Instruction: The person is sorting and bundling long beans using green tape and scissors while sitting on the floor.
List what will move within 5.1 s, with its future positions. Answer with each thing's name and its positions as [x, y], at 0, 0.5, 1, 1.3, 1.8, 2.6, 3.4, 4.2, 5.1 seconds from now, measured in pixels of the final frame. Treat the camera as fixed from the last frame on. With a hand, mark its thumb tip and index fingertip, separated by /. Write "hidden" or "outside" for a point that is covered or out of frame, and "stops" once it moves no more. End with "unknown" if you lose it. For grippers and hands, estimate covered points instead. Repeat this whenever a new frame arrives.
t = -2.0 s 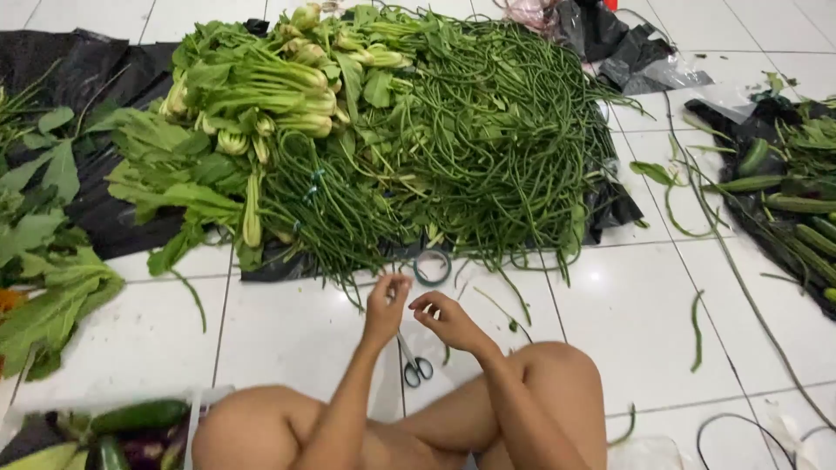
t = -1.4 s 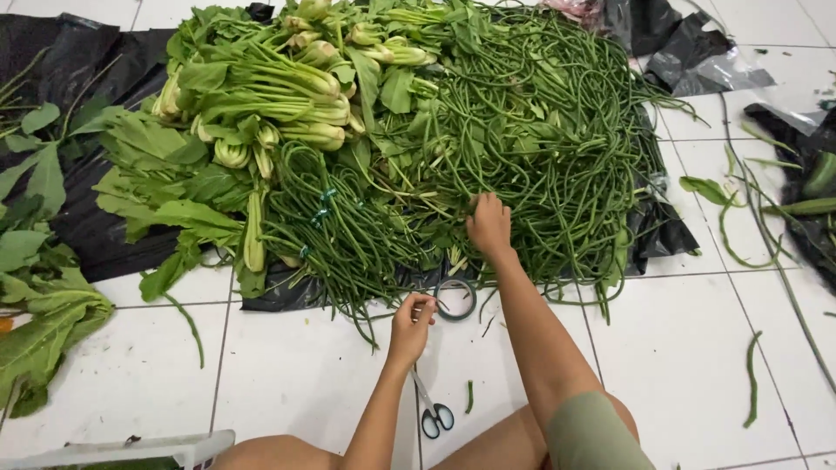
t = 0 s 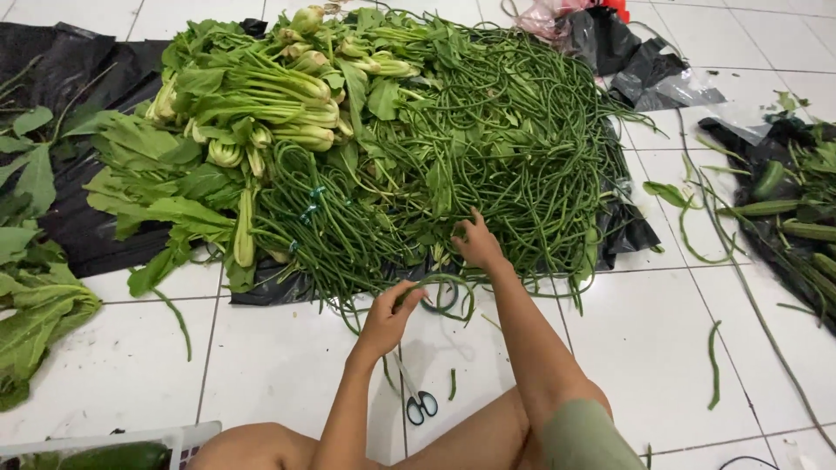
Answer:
bunch of long beans: [415, 285] [395, 283] [409, 304] [397, 294] [393, 283] [363, 305] [435, 307] [405, 287] [396, 289]
left hand: [421, 285]/[424, 290] [392, 285]/[395, 295] [406, 280]/[419, 301] [397, 275]/[404, 304] [401, 282]/[406, 288] [364, 273]/[379, 271] [439, 303]/[446, 318] [413, 277]/[419, 299] [404, 280]/[411, 285]
right hand: [455, 237]/[460, 227] [473, 251]/[459, 251] [430, 294]/[420, 290] [447, 244]/[447, 246] [445, 206]/[441, 195] [472, 301]/[458, 294] [460, 288]/[444, 279] [450, 211]/[456, 200] [514, 138]/[499, 116]

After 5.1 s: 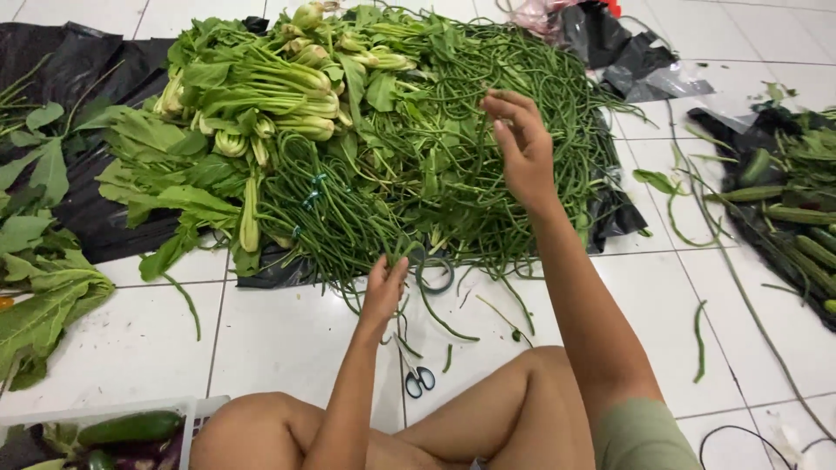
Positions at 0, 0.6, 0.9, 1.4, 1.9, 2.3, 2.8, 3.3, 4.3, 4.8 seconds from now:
bunch of long beans: [395, 268] [372, 263] [408, 290] [394, 279] [405, 279] [409, 286] [413, 301] [412, 275] [431, 282] [411, 283]
left hand: [403, 260]/[409, 264] [381, 257]/[390, 257] [406, 265]/[434, 287] [420, 284]/[409, 279] [412, 273]/[419, 289] [413, 279]/[419, 299] [408, 294]/[415, 321] [390, 294]/[386, 295] [456, 313]/[430, 290] [414, 298]/[411, 308]
right hand: [501, 118]/[487, 97] [630, 278]/[587, 239] [523, 235]/[485, 175] [522, 209]/[524, 195] [436, 293]/[429, 296] [454, 277]/[440, 287] [409, 306]/[427, 252] [459, 292]/[460, 299] [447, 264]/[441, 276] [423, 293]/[421, 271]

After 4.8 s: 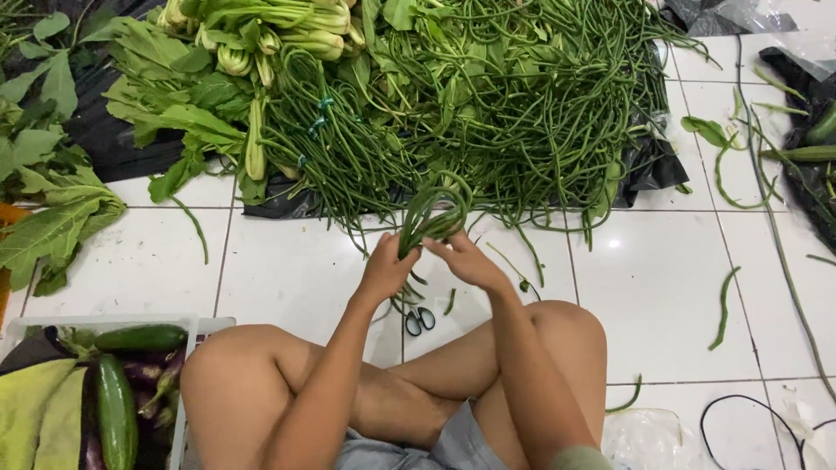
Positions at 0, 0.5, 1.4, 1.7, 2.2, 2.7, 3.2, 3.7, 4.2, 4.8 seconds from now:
bunch of long beans: [415, 232] [381, 221] [376, 238] [373, 239] [378, 240] [374, 241] [384, 247] [384, 245] [382, 239] [388, 246]
green tape roll: [445, 218] [441, 218] [414, 232] [408, 229] [409, 230] [413, 218] [426, 222] [421, 233] [427, 247] [435, 257]
left hand: [418, 249]/[414, 259] [390, 236]/[396, 235] [398, 219]/[404, 239] [395, 222]/[398, 254] [401, 226]/[395, 253] [376, 220]/[392, 226] [390, 223]/[409, 220] [386, 221]/[407, 222] [392, 226]/[401, 234] [414, 237]/[411, 246]
right hand: [426, 244]/[428, 222] [441, 245]/[443, 229] [423, 256]/[425, 247] [418, 251]/[420, 240] [416, 254]/[417, 242] [464, 234]/[436, 225] [460, 239]/[451, 226] [463, 238]/[450, 238] [466, 241]/[454, 244] [469, 242]/[463, 257]

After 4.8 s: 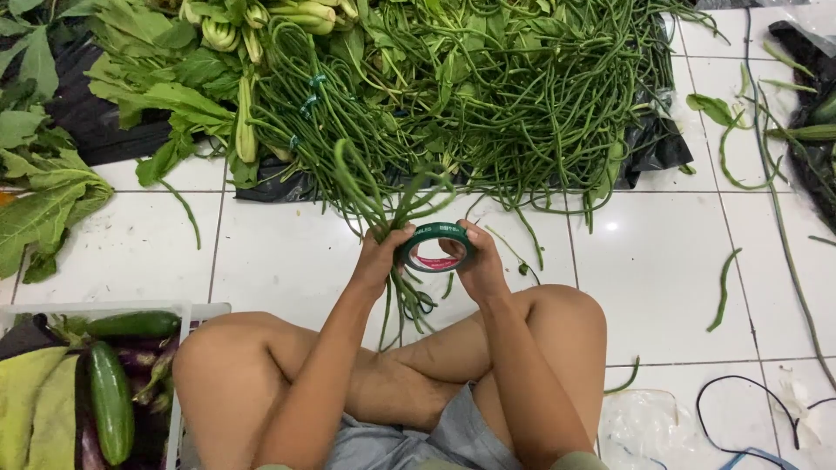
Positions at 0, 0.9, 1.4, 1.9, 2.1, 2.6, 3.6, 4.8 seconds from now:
bunch of long beans: [387, 235] [369, 226] [379, 227] [390, 228] [392, 228] [398, 229] [405, 235] [370, 227]
green tape roll: [435, 247] [413, 239] [413, 238] [416, 241] [419, 241] [420, 240] hidden [438, 264]
left hand: [413, 226]/[410, 235] [393, 209]/[388, 226] [408, 225]/[390, 245] [406, 233]/[396, 238] [409, 233]/[398, 238] [417, 233]/[394, 243] [422, 246]/[399, 253] [381, 233]/[375, 242]
right hand: [470, 231]/[463, 246] [446, 227]/[446, 221] [441, 233]/[442, 232] [439, 238]/[440, 238] [437, 237]/[439, 236] [439, 234]/[440, 246] [440, 239]/[436, 247] [443, 248]/[442, 250]

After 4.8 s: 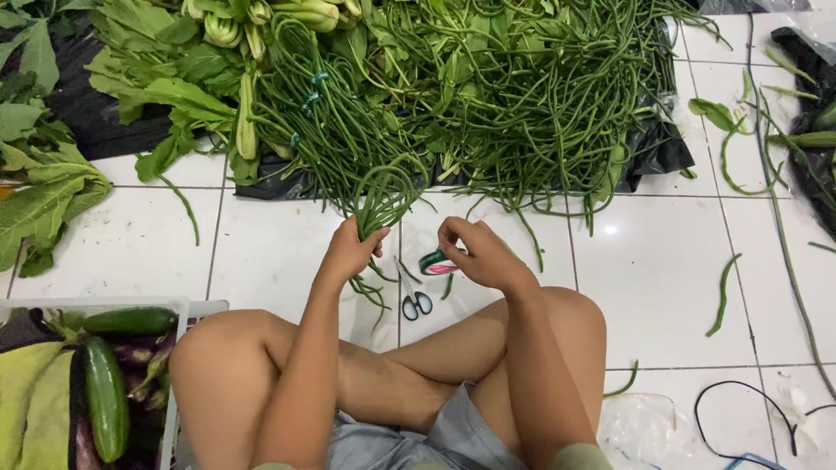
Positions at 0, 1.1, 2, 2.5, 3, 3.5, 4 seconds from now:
bunch of long beans: [372, 225] [391, 229] [408, 240] [411, 254] [414, 259] [420, 258] [399, 225]
green tape roll: [440, 262] [420, 273] [415, 276] [418, 276] [431, 281] [435, 282] [404, 242]
left hand: [383, 231]/[377, 240] [384, 227]/[393, 230] [412, 242]/[415, 220] [411, 259]/[423, 244] [420, 266]/[428, 251] [422, 271]/[424, 247] [397, 232]/[400, 221]
right hand: [445, 247]/[444, 249] [434, 270]/[435, 265] [426, 270]/[432, 269] [425, 259]/[429, 257] [431, 253]/[435, 249] [431, 250]/[443, 229] [474, 213]/[469, 215]

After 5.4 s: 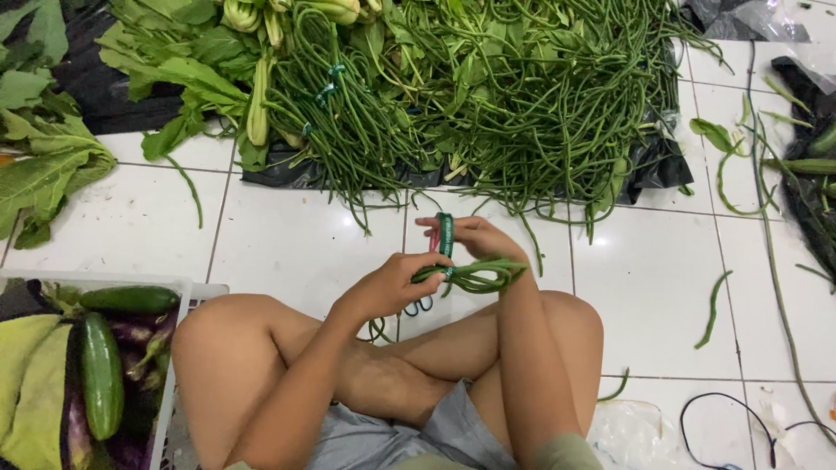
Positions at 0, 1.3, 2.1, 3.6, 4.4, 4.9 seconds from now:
bunch of long beans: [444, 274] [416, 253] [399, 228] [391, 229] [367, 218] [367, 218]
green tape roll: [441, 236] [443, 221] [430, 230] [429, 232] [396, 222] [400, 219]
scissors with dark handles: [415, 300] [415, 300] [415, 300] [415, 300] [411, 292] [440, 280]
left hand: [438, 271]/[451, 269] [431, 252]/[421, 253] [393, 212]/[399, 220] [389, 210]/[395, 222] [362, 203]/[363, 214] [360, 203]/[363, 212]
right hand: [445, 224]/[430, 227] [458, 204]/[431, 200] [446, 223]/[430, 248] [432, 236]/[429, 228] [423, 293]/[427, 288] [445, 289]/[460, 288]

